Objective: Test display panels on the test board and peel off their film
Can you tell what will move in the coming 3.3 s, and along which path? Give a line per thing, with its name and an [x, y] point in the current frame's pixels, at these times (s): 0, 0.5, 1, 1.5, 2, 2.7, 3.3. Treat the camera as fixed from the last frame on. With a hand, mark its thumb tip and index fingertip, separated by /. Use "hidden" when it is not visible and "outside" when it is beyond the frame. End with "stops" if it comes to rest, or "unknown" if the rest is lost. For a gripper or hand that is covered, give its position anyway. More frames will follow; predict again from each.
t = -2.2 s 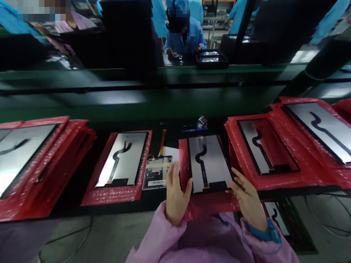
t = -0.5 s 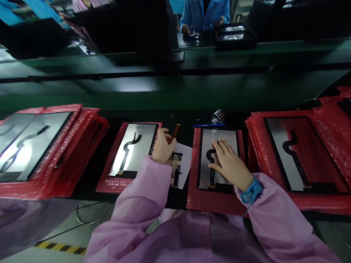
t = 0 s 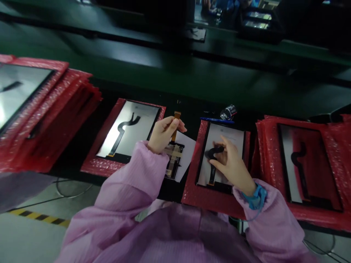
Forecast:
orange ribbon cable of the test board: [175, 126] [185, 141] [181, 141] [181, 140] [182, 141] [188, 147] [184, 144]
left hand: [180, 119]/[183, 125] [192, 141]/[193, 145] [196, 152]/[195, 156] [197, 151]/[193, 156] [196, 151]/[193, 155] [193, 150]/[191, 146] [172, 177]/[177, 165]
right hand: [212, 159]/[220, 136] [214, 152]/[206, 157] [202, 156]/[203, 159] [201, 154]/[203, 158] [201, 155]/[202, 157] [198, 164]/[200, 151] [232, 169]/[234, 157]

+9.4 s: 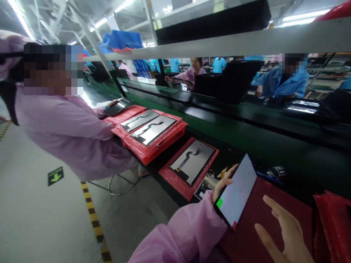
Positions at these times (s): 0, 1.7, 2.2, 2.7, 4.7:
display panel with black flex cable: [237, 190] [242, 185] hidden hidden [244, 184]
left hand: [231, 182]/[240, 164] [222, 175]/[243, 173] unknown
right hand: [260, 226]/[264, 199] [238, 208]/[264, 175] [236, 193]/[236, 183] [260, 223]/[253, 200] [286, 173]/[287, 179]

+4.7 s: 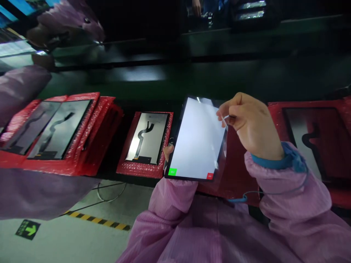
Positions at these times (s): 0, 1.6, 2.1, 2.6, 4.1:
display panel with black flex cable: [199, 139] [196, 141] [215, 154] [214, 149] [225, 151]
left hand: [171, 144]/[190, 131] [169, 141]/[193, 132] [218, 149]/[219, 126] [185, 170]/[187, 161] [203, 177]/[208, 163]
right hand: [227, 108]/[229, 114] [224, 111]/[223, 106] [217, 106]/[217, 105] [217, 107]/[218, 106] [236, 126]/[246, 125]

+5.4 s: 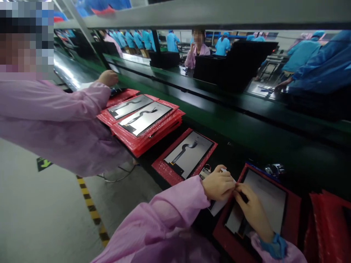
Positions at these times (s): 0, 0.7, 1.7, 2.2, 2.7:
display panel with black flex cable: [258, 208] [258, 212] [274, 220] [186, 154] [185, 155]
red bubble-wrap sleeve: [256, 217] [256, 217] [269, 228] [185, 161] [185, 161]
orange ribbon cable of the test board: [228, 175] [224, 162] stops
left hand: [234, 188]/[229, 189] [242, 247]/[249, 215] [242, 221]/[236, 201] [174, 153]/[175, 150] [161, 162]/[162, 156]
right hand: [234, 191]/[233, 195] [284, 191]/[288, 186] unknown

